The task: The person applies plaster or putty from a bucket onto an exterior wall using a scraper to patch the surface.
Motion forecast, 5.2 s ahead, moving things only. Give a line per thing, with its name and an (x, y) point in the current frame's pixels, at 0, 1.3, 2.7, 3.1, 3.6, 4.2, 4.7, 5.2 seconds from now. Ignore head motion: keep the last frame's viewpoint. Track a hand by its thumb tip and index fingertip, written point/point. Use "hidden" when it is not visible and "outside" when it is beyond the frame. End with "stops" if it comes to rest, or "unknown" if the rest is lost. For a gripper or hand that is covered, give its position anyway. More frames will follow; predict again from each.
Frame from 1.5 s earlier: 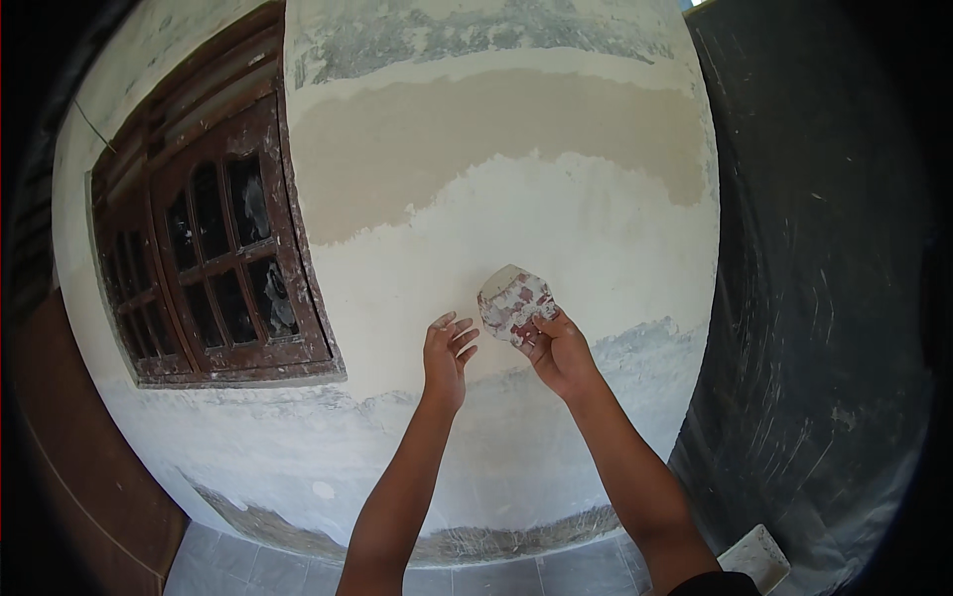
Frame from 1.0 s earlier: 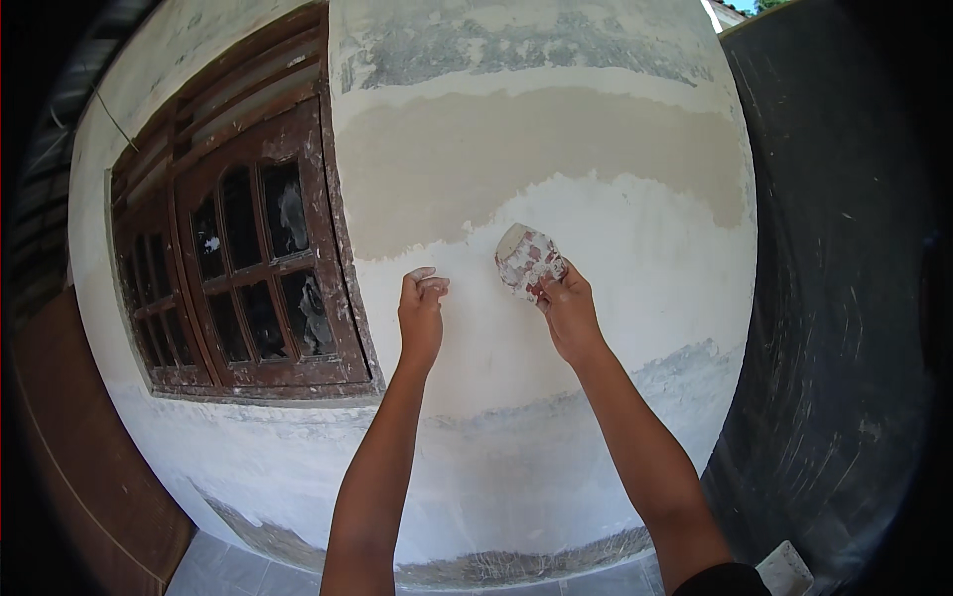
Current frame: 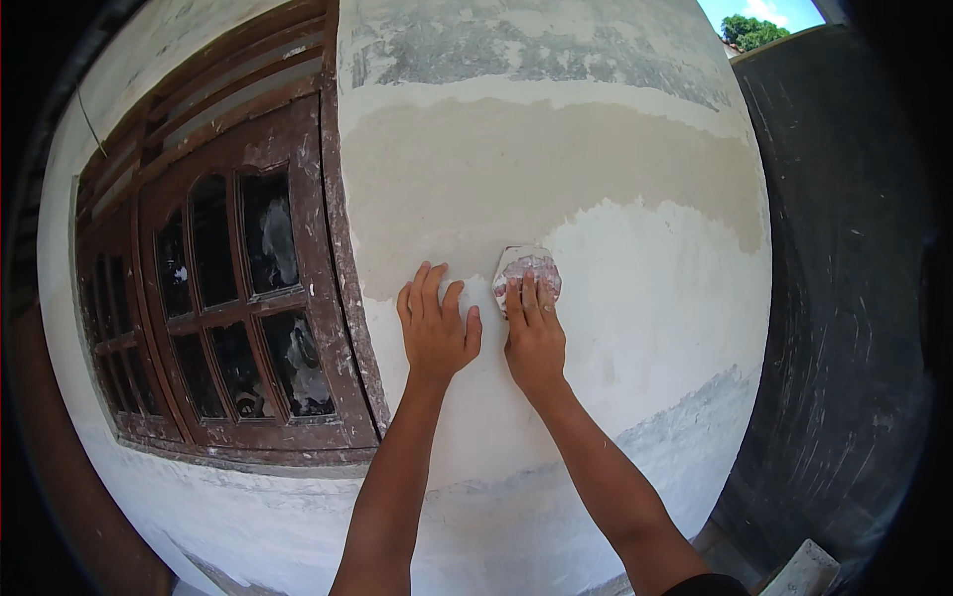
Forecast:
plaster-covered red scraper: (526, 276) (576, 220) (500, 253) (574, 235) (513, 237) (587, 221) (513, 253) (589, 225)
right hand: (518, 315)/(516, 281) (575, 230)/(577, 192) (543, 229)/(549, 193) (564, 241)/(569, 204) (535, 233)/(537, 193) (586, 224)/(595, 189) (533, 247)/(531, 210) (582, 226)/(591, 194)

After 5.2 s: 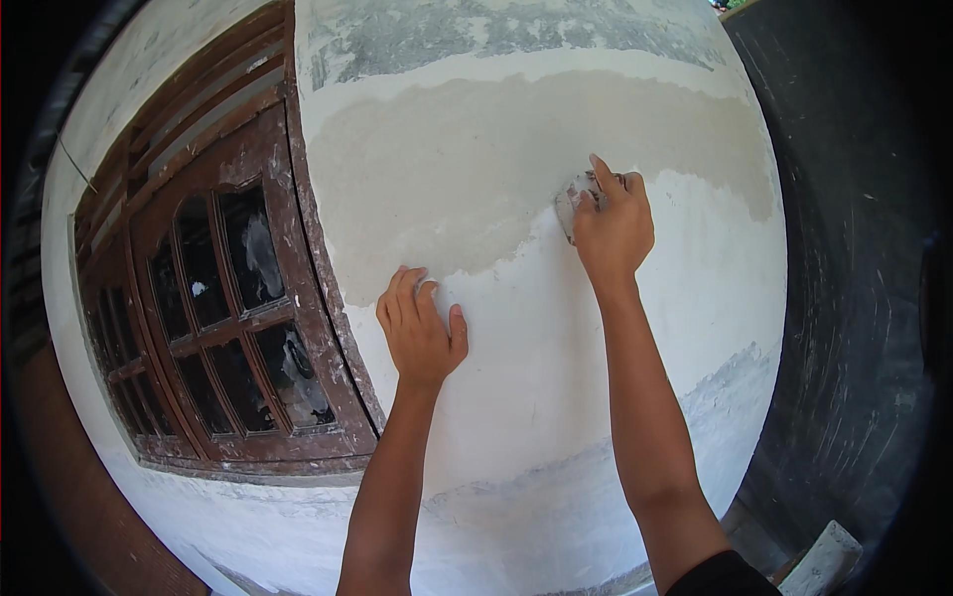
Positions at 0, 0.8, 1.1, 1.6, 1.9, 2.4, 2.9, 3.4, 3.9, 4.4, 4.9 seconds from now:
plaster-covered red scraper: (579, 203) (488, 233) (516, 221) (550, 226) (495, 237) (582, 199) (503, 238) (574, 210) (510, 251) (576, 228) (520, 230)
right hand: (572, 205)/(579, 169) (514, 221)/(513, 180) (532, 218)/(534, 178) (549, 227)/(550, 190) (513, 232)/(513, 193) (575, 200)/(580, 162) (526, 225)/(522, 184) (566, 209)/(575, 172) (529, 240)/(528, 202) (570, 226)/(576, 189) (543, 226)/(544, 184)

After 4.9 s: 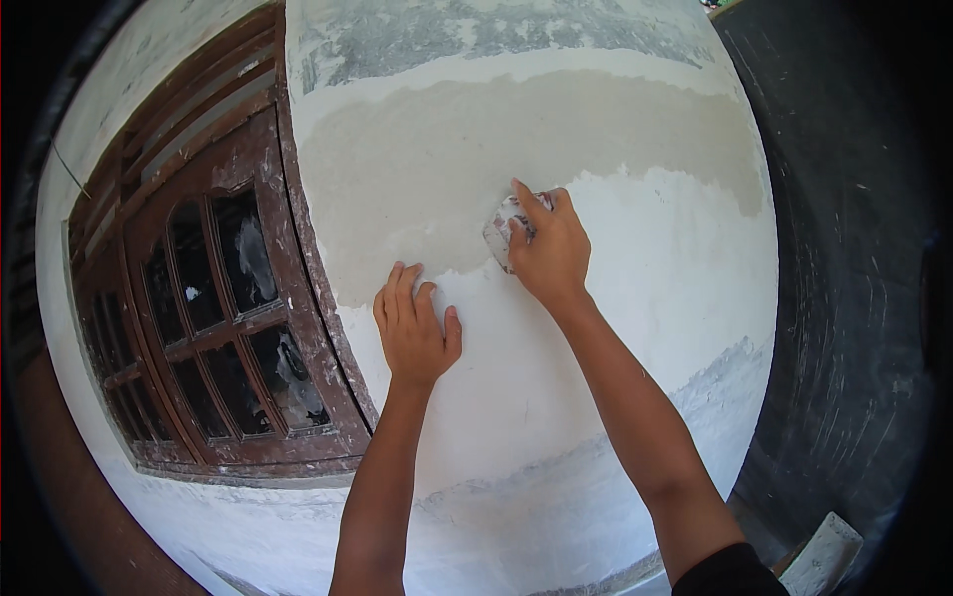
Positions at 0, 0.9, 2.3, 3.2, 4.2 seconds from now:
plaster-covered red scraper: (511, 229) (690, 266) (904, 439) hidden outside
left hand: (449, 308)/(430, 283) (629, 314)/(609, 287) (881, 437)/(883, 422) (803, 576)/(811, 563) outside
right hand: (533, 225)/(534, 183) (705, 252)/(700, 213) unknown

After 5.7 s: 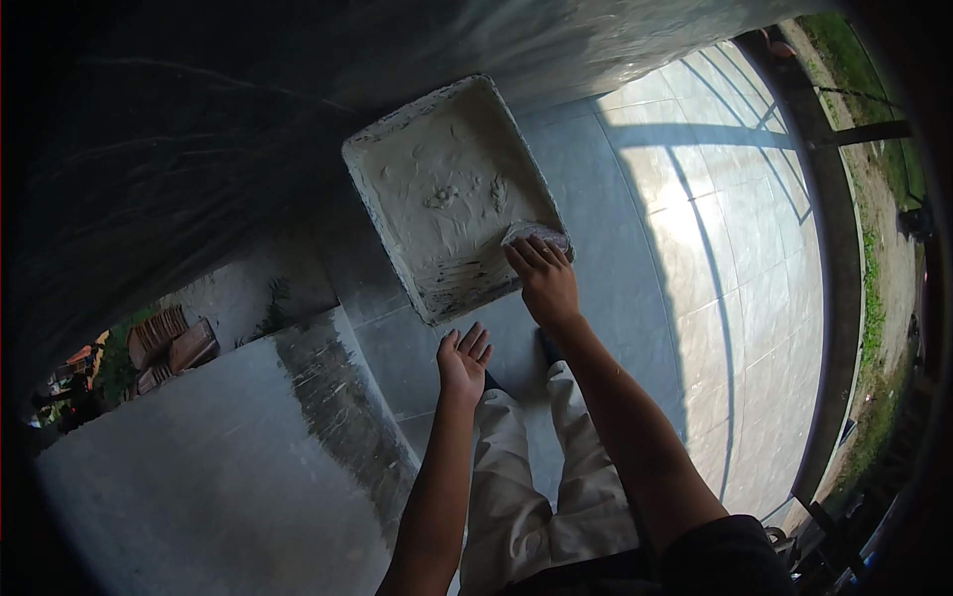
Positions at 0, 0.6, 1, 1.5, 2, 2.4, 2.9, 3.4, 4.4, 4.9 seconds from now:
plaster-covered red scraper: (535, 240) (516, 255) (547, 233) (532, 243) (526, 216) (521, 235) (514, 254) (520, 239) (523, 244) (525, 251)
right hand: (519, 269)/(509, 245) (533, 267)/(510, 239) (547, 242)/(536, 210) (510, 262)/(514, 236) (539, 213)/(517, 184) (525, 223)/(501, 198) (513, 245)/(483, 223) (510, 226)/(481, 209) (523, 235)/(499, 216) (522, 238)/(490, 225)

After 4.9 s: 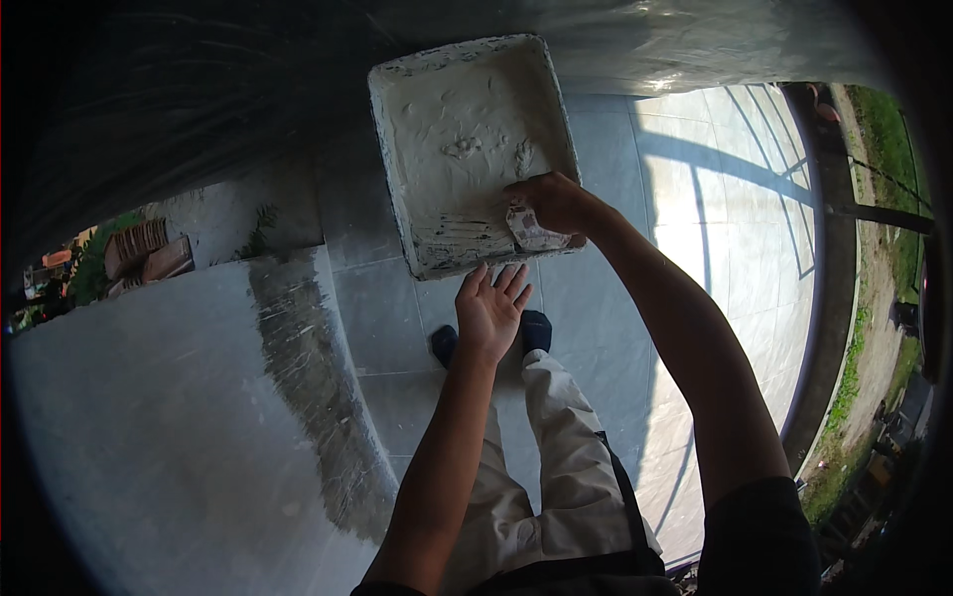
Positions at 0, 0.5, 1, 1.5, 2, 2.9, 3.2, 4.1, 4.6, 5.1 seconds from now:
plaster-covered red scraper: (535, 225) (530, 224) (397, 222) (139, 482) hidden hidden hidden hidden hidden hidden
left hand: (481, 262)/(501, 254) (460, 270)/(473, 279) (316, 305)/(336, 284) (153, 504)/(152, 449) unknown
right hand: (534, 211)/(504, 190) (521, 199)/(502, 186) (414, 204)/(406, 179) (142, 477)/(126, 459) unknown

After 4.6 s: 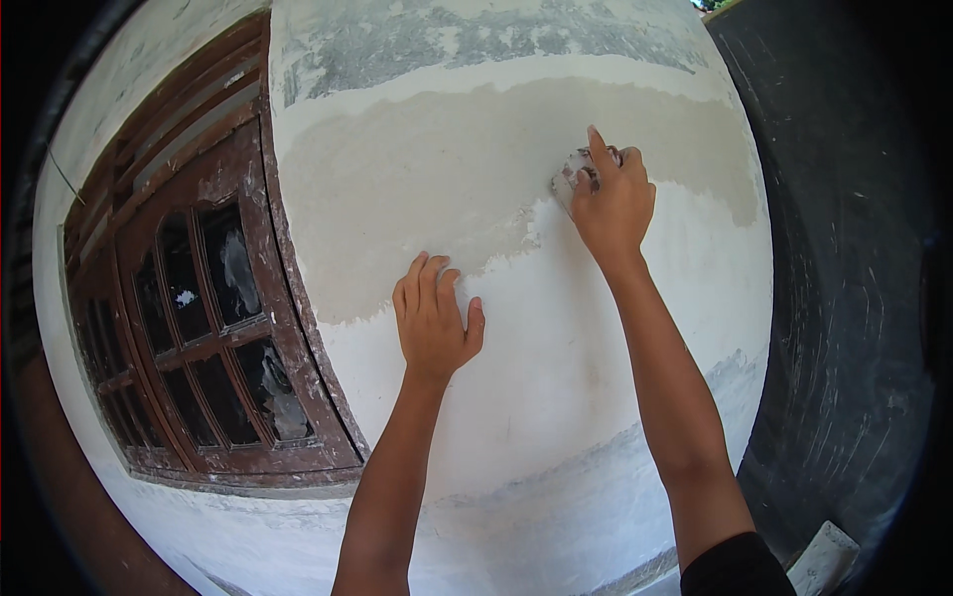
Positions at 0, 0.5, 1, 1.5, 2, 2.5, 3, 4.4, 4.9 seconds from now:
plaster-covered red scraper: (576, 177) (529, 214) (524, 201) (595, 169) (492, 228) (574, 199) (545, 231) (524, 218) (577, 185)
right hand: (579, 183)/(577, 141) (547, 206)/(544, 163) (535, 206)/(529, 163) (583, 183)/(581, 143) (525, 202)/(525, 161) (570, 204)/(576, 161) (559, 228)/(562, 188) (538, 218)/(531, 175) (563, 188)/(565, 150)

